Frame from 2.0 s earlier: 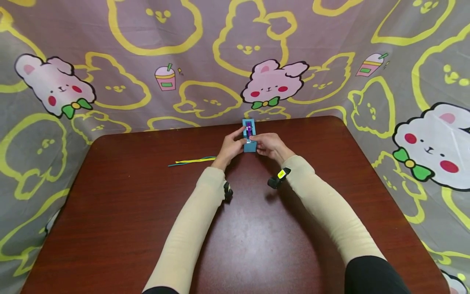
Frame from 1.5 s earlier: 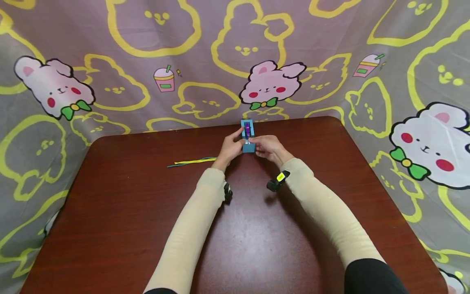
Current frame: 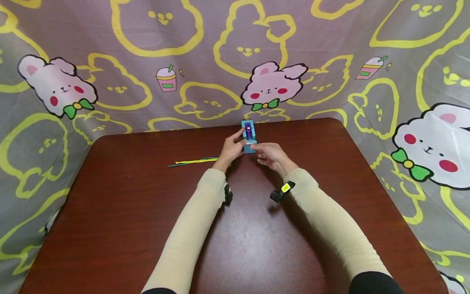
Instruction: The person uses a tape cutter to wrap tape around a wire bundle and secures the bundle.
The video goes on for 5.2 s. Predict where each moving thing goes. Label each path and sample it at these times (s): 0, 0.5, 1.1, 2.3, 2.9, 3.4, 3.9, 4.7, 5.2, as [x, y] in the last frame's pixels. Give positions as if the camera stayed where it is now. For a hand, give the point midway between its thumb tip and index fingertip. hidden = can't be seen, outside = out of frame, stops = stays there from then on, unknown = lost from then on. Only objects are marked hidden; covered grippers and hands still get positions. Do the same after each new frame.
strip of clear pinkish tape: [250, 144] [250, 146] [250, 148] [251, 150] [252, 152] [253, 154] [253, 156] stops
right hand: [252, 147] [251, 149] [252, 152] [251, 158] [253, 162] [254, 165] [255, 168] [256, 173] [255, 177]

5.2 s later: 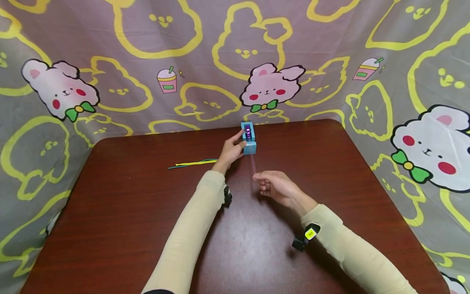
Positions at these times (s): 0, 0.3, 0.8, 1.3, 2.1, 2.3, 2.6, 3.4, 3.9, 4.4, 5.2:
yellow and green wire bundle: [199, 163] [199, 163] [199, 163] [199, 163] [199, 163] [201, 163] [201, 164] [200, 162] [201, 162] [232, 168] [261, 178]
left hand: [245, 134] [245, 135] [245, 135] [237, 138] [190, 166] [191, 165] [191, 166] [189, 165] [192, 165] [223, 171] [251, 181]

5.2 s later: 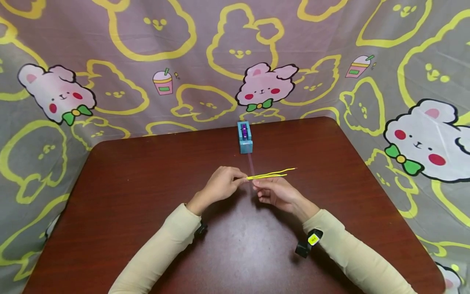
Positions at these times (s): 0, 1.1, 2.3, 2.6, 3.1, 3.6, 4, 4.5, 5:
right hand: [254, 184] [253, 185] [259, 182] [261, 184] [261, 185] [262, 184] [260, 180] [263, 176] [263, 175]

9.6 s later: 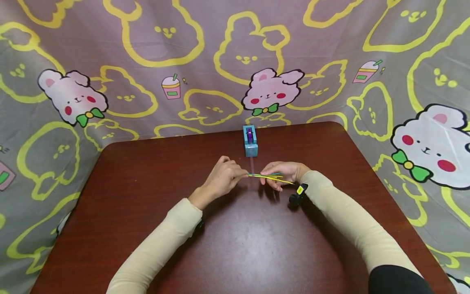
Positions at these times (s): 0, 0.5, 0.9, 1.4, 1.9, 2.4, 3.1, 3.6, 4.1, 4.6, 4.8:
right hand: [264, 181] [266, 178] [266, 177] [268, 176] [268, 175] [265, 176] [264, 176] [266, 178] [266, 175] [268, 170] [268, 170]

